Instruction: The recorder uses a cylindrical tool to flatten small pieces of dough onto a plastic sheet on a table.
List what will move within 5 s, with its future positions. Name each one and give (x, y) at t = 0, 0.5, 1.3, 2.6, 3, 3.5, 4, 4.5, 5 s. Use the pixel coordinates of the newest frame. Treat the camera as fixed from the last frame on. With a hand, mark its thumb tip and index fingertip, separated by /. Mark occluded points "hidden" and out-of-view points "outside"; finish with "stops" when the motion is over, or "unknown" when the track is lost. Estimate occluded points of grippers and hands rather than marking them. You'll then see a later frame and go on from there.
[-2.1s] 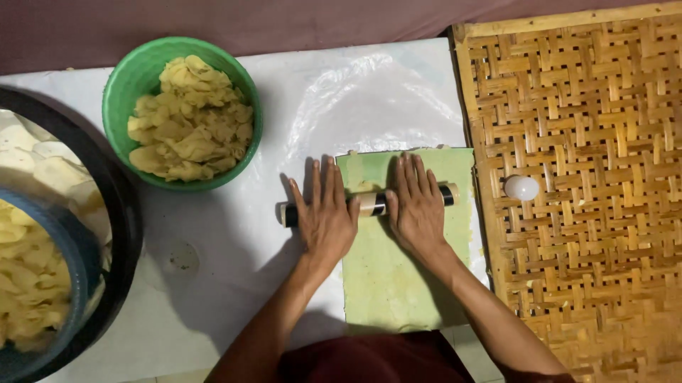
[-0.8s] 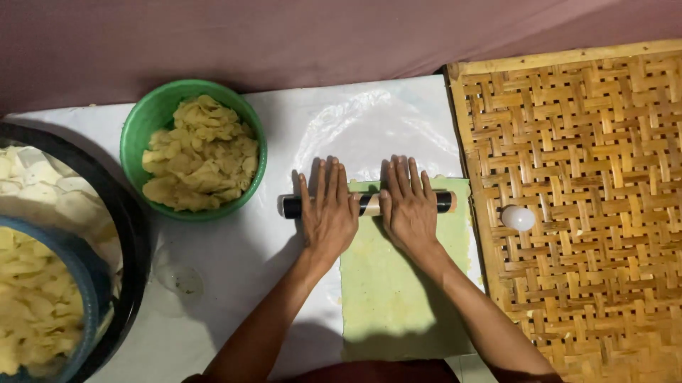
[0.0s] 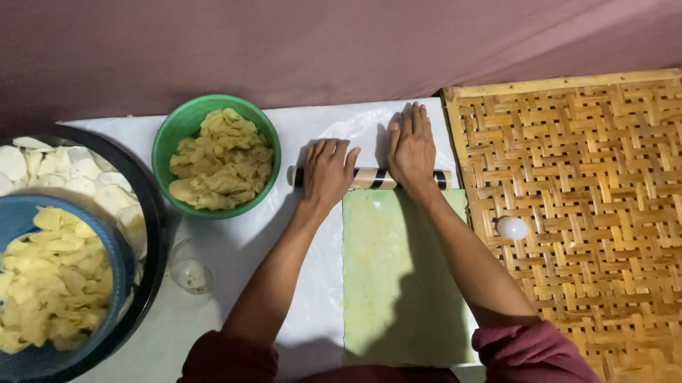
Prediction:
black-striped rolling pin: (371, 179) (368, 185) (366, 248) (363, 226) (358, 221) (360, 200) (355, 183) (360, 164) (352, 160)
left hand: (361, 153)/(350, 144) (355, 201)/(349, 171) (352, 241)/(336, 217) (360, 197)/(322, 169) (358, 225)/(331, 197) (357, 193)/(333, 169) (345, 170)/(330, 149) (341, 177)/(322, 168) (324, 162)/(316, 169)
right hand: (394, 125)/(402, 113) (392, 184)/(399, 170) (376, 235)/(380, 209) (362, 196)/(375, 166) (361, 186)/(374, 157) (369, 199)/(375, 169) (354, 153)/(365, 129) (380, 183)/(389, 183) (349, 175)/(365, 165)

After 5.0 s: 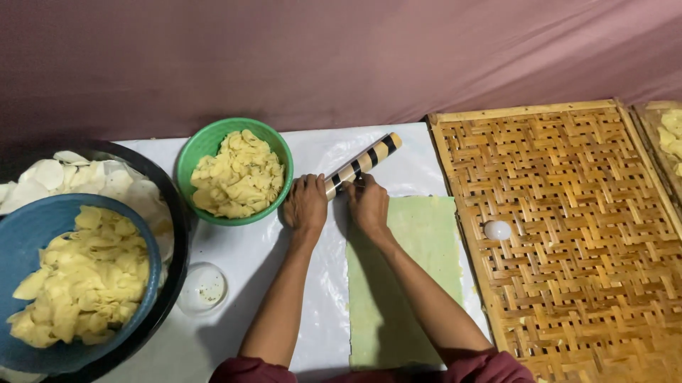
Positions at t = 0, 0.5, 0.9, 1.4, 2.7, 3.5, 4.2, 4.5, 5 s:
black-striped rolling pin: (346, 173) (347, 175) (349, 176) (347, 177) (355, 180) (351, 180) (350, 184) (354, 185) (365, 215)
small piece of pale dough: hidden hidden hidden hidden hidden (281, 174) (357, 226) (355, 225) hidden
left hand: (322, 175)/(315, 183) (318, 175)/(314, 183) (320, 175)/(315, 183) (320, 176)/(314, 187) (295, 185)/(296, 188) (320, 185)/(314, 192) (327, 187)/(316, 197) (338, 212)/(326, 194) (341, 235)/(338, 214)
right hand: (345, 184)/(358, 178) (403, 191)/(401, 181) (434, 198)/(436, 195) (416, 197)/(413, 189) (276, 178)/(278, 182) (282, 173)/(285, 169) (361, 224)/(362, 222) (355, 229)/(356, 228) (387, 237)/(379, 228)

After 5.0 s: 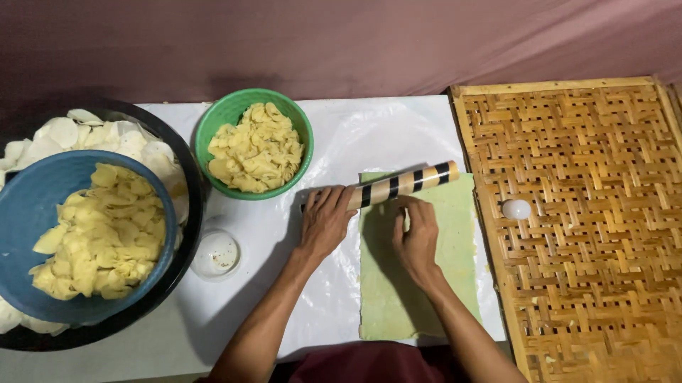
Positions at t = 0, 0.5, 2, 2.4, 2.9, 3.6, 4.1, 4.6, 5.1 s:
black-striped rolling pin: (380, 190) (379, 197) (374, 182) (375, 193) (376, 167) (376, 154) stops
left hand: (355, 210)/(353, 188) (355, 209)/(358, 188) (364, 166)/(344, 143) (368, 188)/(348, 163) (364, 132)/(342, 111) (347, 137)/(333, 142) stops
right hand: (402, 214)/(395, 204) (381, 198)/(382, 177) (373, 166)/(379, 143) (371, 187)/(380, 161) (378, 131)/(384, 109) (367, 162)/(371, 164) (362, 171)/(366, 172) (362, 204)/(368, 194) (364, 193)/(369, 194)

